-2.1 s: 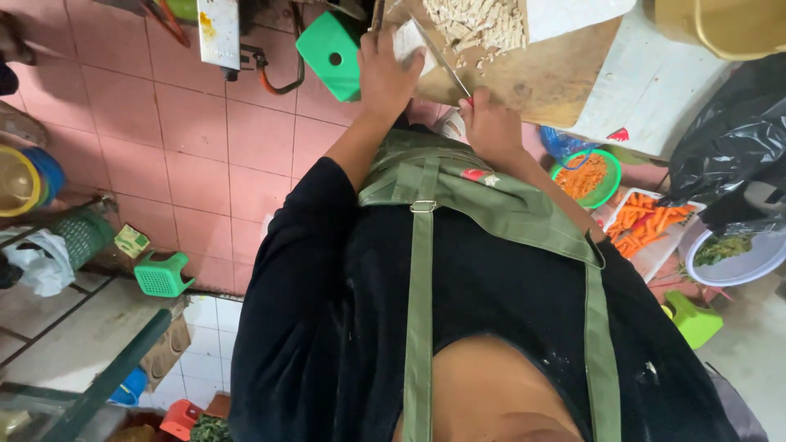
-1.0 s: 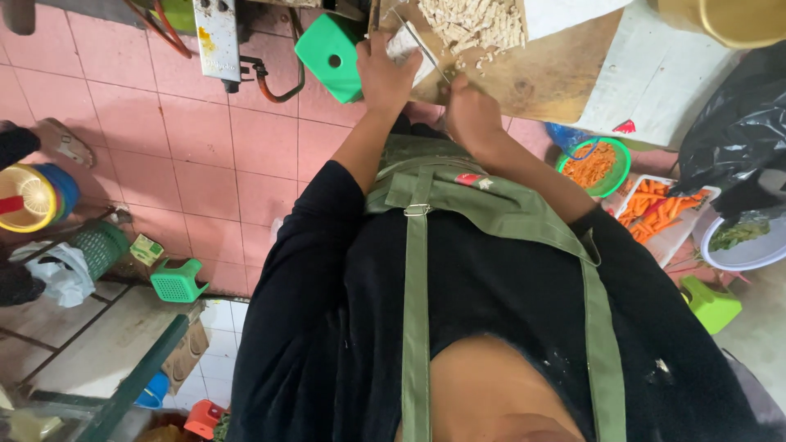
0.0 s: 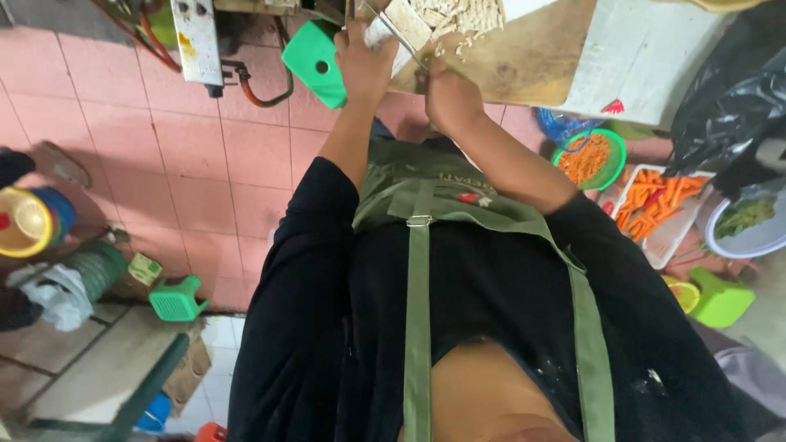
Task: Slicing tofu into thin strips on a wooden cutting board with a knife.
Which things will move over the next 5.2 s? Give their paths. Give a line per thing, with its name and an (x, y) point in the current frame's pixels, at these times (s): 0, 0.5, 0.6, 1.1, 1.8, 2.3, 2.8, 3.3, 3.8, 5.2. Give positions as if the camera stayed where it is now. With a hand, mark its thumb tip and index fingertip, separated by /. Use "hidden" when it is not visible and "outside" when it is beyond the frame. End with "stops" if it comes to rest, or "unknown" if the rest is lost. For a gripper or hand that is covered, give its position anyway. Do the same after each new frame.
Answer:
red-handled knife: (405, 44) (448, 64) (437, 66) (414, 48) (433, 67) (435, 78) (427, 65) (440, 80) (419, 61) (439, 87)
white tofu block: (397, 33) (406, 30) (407, 30) (406, 32) (410, 29) (408, 29) (410, 27) stops
right hand: (428, 80)/(440, 79) (468, 109)/(483, 105) (460, 102)/(475, 97) (430, 78)/(442, 75) (447, 98)/(465, 95) (449, 109)/(463, 102) (439, 94)/(455, 90) (464, 119)/(479, 118) (431, 84)/(444, 80) (464, 126)/(478, 124)

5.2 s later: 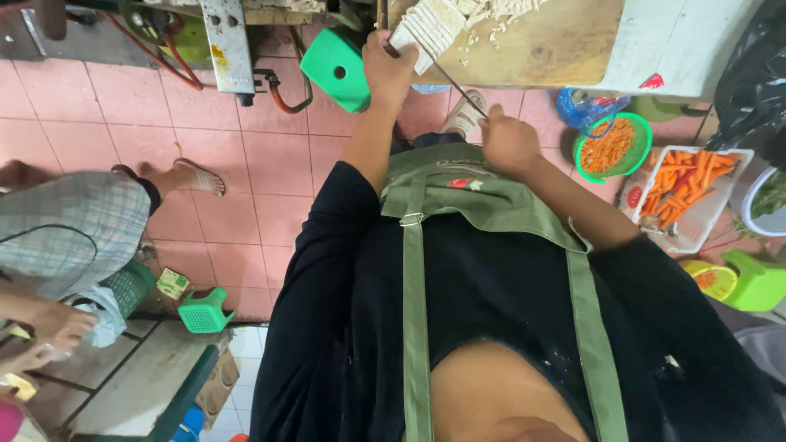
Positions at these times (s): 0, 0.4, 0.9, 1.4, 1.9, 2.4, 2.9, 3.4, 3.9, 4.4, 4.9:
red-handled knife: (454, 85) (445, 72) (448, 87) (438, 70) (423, 61) (445, 78) (425, 65) (463, 96) (441, 75) (433, 69) (440, 74)
right hand: (481, 122)/(495, 119) (462, 101)/(477, 98) (469, 116)/(481, 113) (456, 102)/(471, 97) (441, 87)/(452, 85) (465, 108)/(480, 105) (439, 91)/(454, 87) (486, 129)/(501, 127) (459, 105)/(472, 97) (448, 99)/(464, 97) (451, 99)/(467, 95)

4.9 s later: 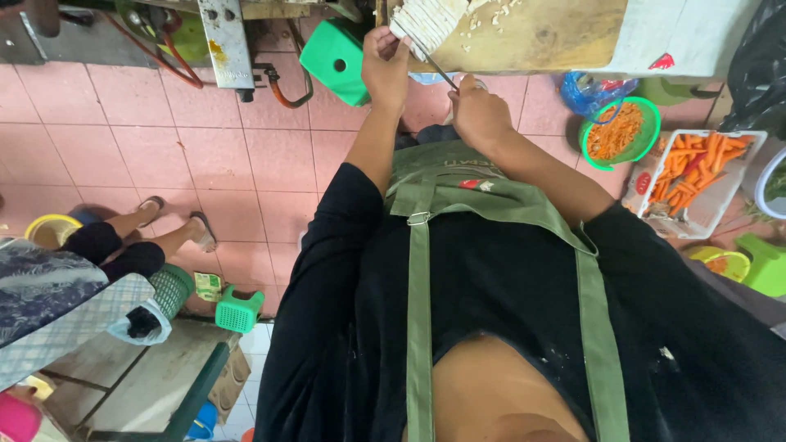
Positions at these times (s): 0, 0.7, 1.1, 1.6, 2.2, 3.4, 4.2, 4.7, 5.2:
red-handled knife: (436, 68) (510, 70) outside outside outside outside outside outside outside
white tofu block: (429, 21) (423, 10) (411, 12) (411, 12) (411, 12) hidden (402, 50) (415, 37) (427, 25)
left hand: (407, 38)/(390, 27) (396, 35)/(384, 21) (471, 9)/outside (375, 26)/outside (359, 13)/outside unknown
right hand: (448, 92)/(464, 88) (531, 105)/(548, 104) (506, 24)/(518, 25) outside (527, 10)/outside outside (438, 8)/outside outside unknown

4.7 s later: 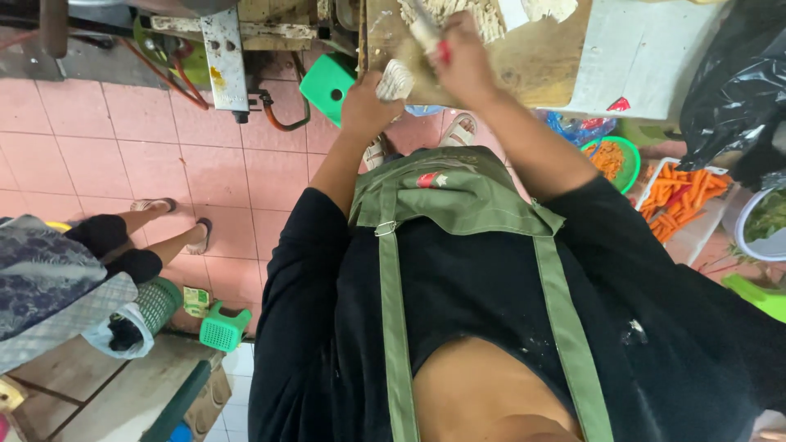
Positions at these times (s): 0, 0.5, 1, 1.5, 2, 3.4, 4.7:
red-handled knife: (427, 32) (438, 42) (449, 53) (435, 52) (476, 45) (437, 92) (427, 91)
white tofu block: (395, 81) (407, 71) (402, 67) (392, 63) stops
flat white tofu piece: hidden hidden hidden (412, 74) (448, 64) (531, 56) (531, 56)
left hand: (400, 101)/(380, 76) (415, 90)/(395, 57) (408, 83)/(389, 65) (407, 71)/(394, 77) (409, 79)/(404, 78) (405, 81)/(385, 56) (397, 69)/(375, 66)

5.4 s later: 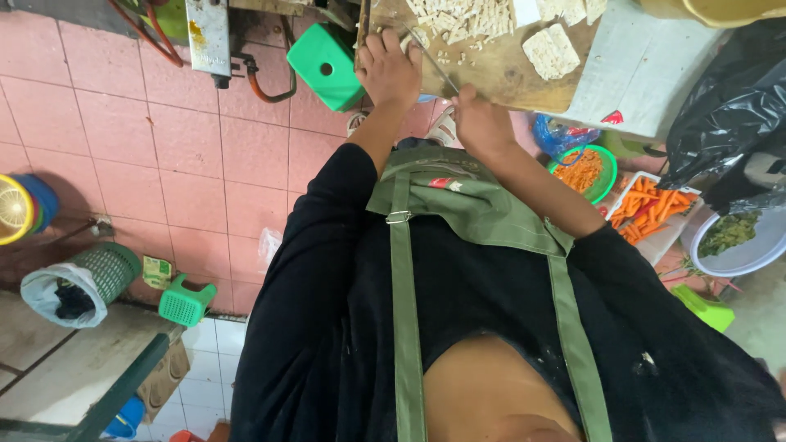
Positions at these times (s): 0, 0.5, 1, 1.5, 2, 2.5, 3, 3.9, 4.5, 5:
white tofu block: (414, 39) (417, 37) (416, 45) (415, 40) (418, 35) (422, 34) (423, 36) (428, 33) (430, 32) (433, 27)
left hand: (416, 46)/(395, 40) (415, 51)/(394, 40) (416, 65)/(398, 38) (424, 42)/(408, 28) (424, 38)/(410, 31) (422, 42)/(407, 28) (424, 45)/(407, 28) (419, 48)/(408, 42) stops

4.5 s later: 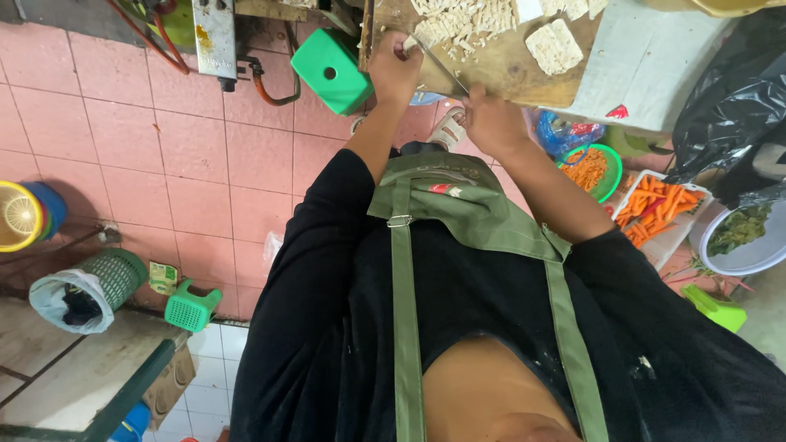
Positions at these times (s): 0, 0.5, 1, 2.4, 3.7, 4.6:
red-handled knife: (446, 70) (443, 67) (443, 71) (492, 38) (440, 75) (439, 72)
white tofu block: (424, 34) (427, 29) (426, 33) (441, 20) hidden hidden
flat white tofu piece: (554, 47) (554, 47) (554, 47) (554, 47) (402, 76) (406, 54)
left hand: (416, 47)/(405, 40) (412, 47)/(405, 39) (415, 48)/(405, 42) (412, 20)/(404, 7) (405, 83)/(391, 55) (415, 62)/(398, 42)
right hand: (465, 101)/(477, 97) (462, 102)/(473, 94) (462, 107)/(473, 98) (509, 77)/(521, 69) (452, 106)/(465, 100) (456, 105)/(469, 98)

